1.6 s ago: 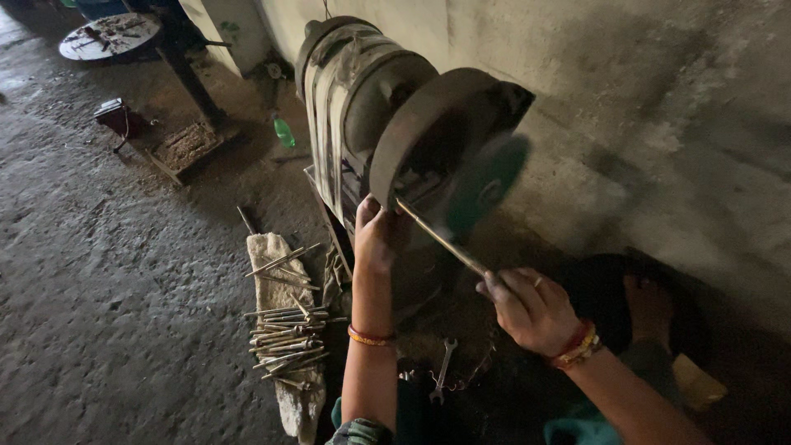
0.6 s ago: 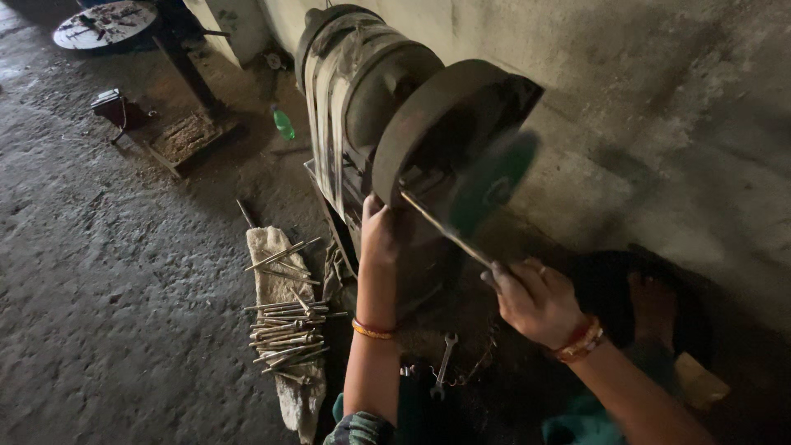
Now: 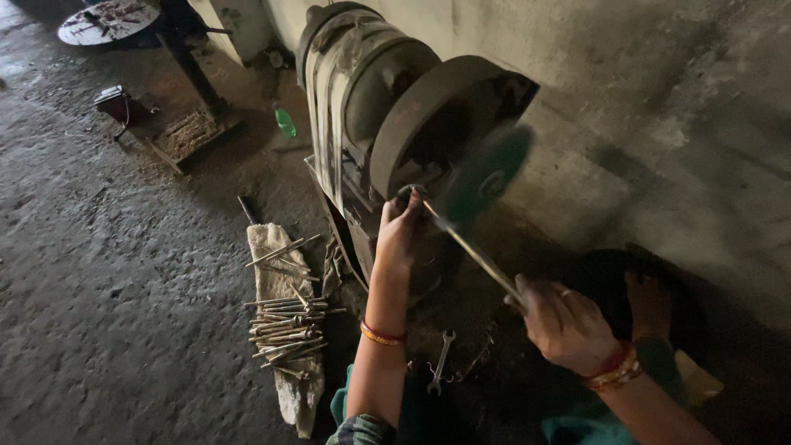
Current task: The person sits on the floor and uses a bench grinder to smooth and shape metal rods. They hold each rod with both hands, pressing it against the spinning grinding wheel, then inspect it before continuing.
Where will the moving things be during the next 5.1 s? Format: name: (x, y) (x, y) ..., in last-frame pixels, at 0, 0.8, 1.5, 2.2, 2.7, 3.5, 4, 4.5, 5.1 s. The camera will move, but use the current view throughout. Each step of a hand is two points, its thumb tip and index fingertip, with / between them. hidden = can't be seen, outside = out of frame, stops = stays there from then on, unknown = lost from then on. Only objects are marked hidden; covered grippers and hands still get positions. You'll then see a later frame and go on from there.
long metal rod: (471, 253) (460, 244) (439, 238) (439, 226) (439, 229) (467, 249) (467, 248) (474, 252) (466, 244)
left hand: (417, 187)/(420, 195) (403, 187)/(407, 186) (383, 184)/(384, 171) (379, 180)/(379, 172) (385, 182)/(387, 172) (412, 187)/(412, 184) (405, 192)/(405, 184) (413, 187)/(416, 189) (412, 190)/(409, 186)
right hand: (514, 299)/(524, 279) (499, 295)/(521, 282) (473, 282)/(501, 269) (475, 269)/(501, 259) (477, 271)/(504, 266) (493, 302)/(529, 297) (497, 301)/(528, 296) (505, 298)/(537, 309) (505, 293)/(531, 314)

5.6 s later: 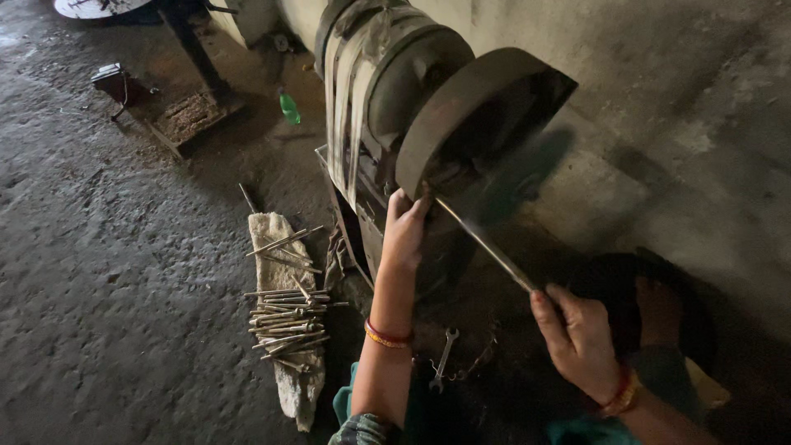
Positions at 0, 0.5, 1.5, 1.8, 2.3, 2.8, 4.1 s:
long metal rod: (484, 246) (478, 246) (461, 231) (463, 234) (459, 230) (453, 227) (464, 249)
left hand: (426, 190)/(425, 185) (418, 198)/(415, 183) (399, 188)/(399, 174) (401, 188)/(402, 169) (391, 178)/(396, 166) (384, 174)/(397, 169) (396, 189)/(408, 178)
right hand: (536, 297)/(546, 326) (530, 299)/(546, 316) (511, 279)/(534, 298) (511, 281)/(534, 297) (502, 270)/(530, 286) (495, 265)/(515, 279) (514, 299)/(537, 299)

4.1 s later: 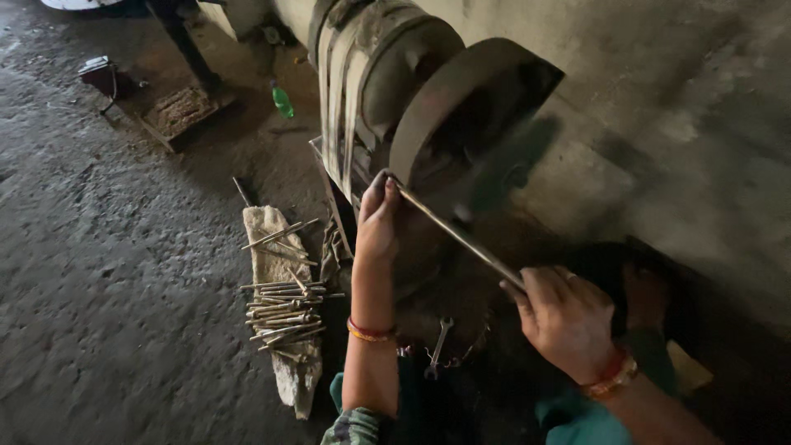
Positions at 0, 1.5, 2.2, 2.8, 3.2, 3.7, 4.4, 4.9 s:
long metal rod: (459, 237) outside (481, 440) outside (477, 428) (465, 259) (454, 226) (449, 226)
left hand: (393, 179)/(404, 169) outside (398, 394)/(399, 410) (386, 420)/outside (385, 379)/(389, 389) (378, 212)/(393, 207) (382, 166)/(394, 186) (369, 159)/(385, 173)
right hand: (507, 284)/(529, 284) outside outside outside outside (524, 306)/(537, 293) (495, 269)/(517, 255) (488, 271)/(503, 252)

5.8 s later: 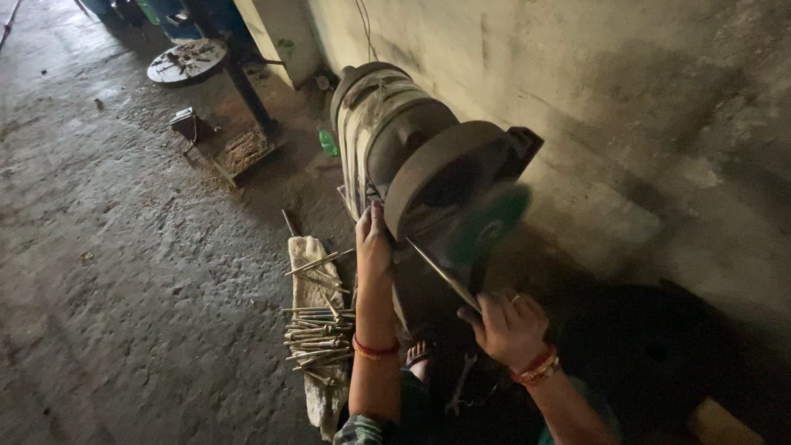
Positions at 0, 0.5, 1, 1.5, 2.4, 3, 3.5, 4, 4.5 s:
long metal rod: (436, 267) (429, 262) (432, 267) (444, 278) (460, 290) (472, 301) (463, 291) (462, 288) (453, 280)
left hand: (372, 207)/(385, 202) (366, 205)/(382, 203) (374, 209)/(388, 207) (388, 225)/(387, 211) (405, 234)/(414, 227) (413, 234)/(421, 241) (408, 237)/(413, 226) (406, 234)/(414, 224) (398, 230)/(406, 215)
right hand: (463, 313)/(484, 297) (451, 298)/(475, 287) (459, 306)/(482, 297) (475, 328)/(494, 311) (505, 342)/(519, 338) (511, 351)/(528, 351) (497, 343)/(519, 331) (502, 345)/(518, 324) (489, 330)/(508, 311)

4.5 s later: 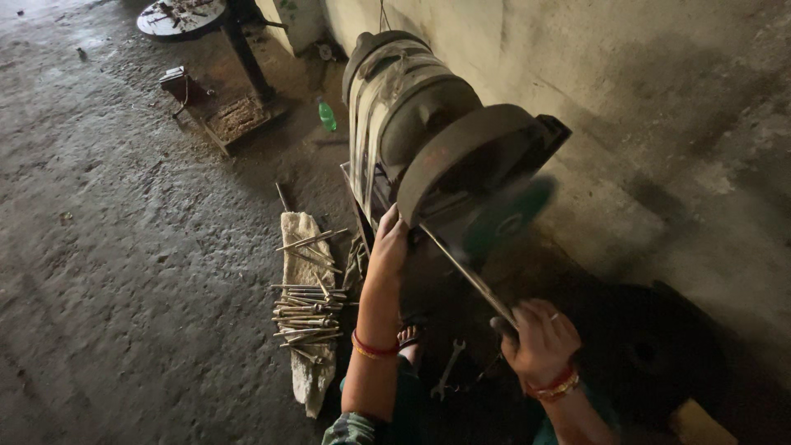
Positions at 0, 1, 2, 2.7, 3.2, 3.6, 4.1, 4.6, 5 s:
long metal rod: (462, 268) (452, 260) (481, 283) (462, 269) (448, 258) (447, 256) (466, 274) (480, 288) (484, 292)
left hand: (407, 212)/(415, 197) (390, 201)/(404, 202) (417, 219)/(427, 220) (400, 211)/(413, 206) (385, 200)/(398, 207) (384, 201)/(396, 209) (407, 215)/(417, 207) (415, 225)/(428, 235) (418, 225)/(430, 238)
right hand: (499, 323)/(518, 305) (486, 299)/(505, 286) (525, 340)/(538, 319) (508, 313)/(521, 298) (488, 296)/(504, 284) (485, 291)/(500, 278) (510, 308)/(519, 303) (531, 335)/(541, 323) (535, 334)/(542, 330)

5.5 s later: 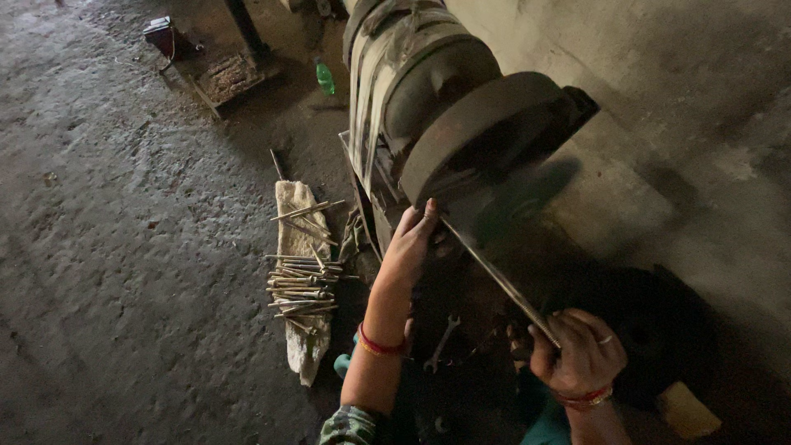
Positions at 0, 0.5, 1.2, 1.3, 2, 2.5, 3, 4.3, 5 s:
left hand: (431, 199)/(441, 210) (426, 204)/(436, 204) (430, 204)/(437, 209) (430, 204)/(438, 206) (431, 206)/(441, 201) (429, 205)/(437, 194) (431, 201)/(436, 195) (432, 199)/(439, 199) (429, 200)/(437, 189)
right hand: (538, 321)/(554, 316) (534, 337)/(549, 319) (533, 330)/(549, 319) (532, 329)/(548, 320) (538, 332)/(555, 324) (519, 324)/(542, 313) (533, 329)/(542, 310) stops

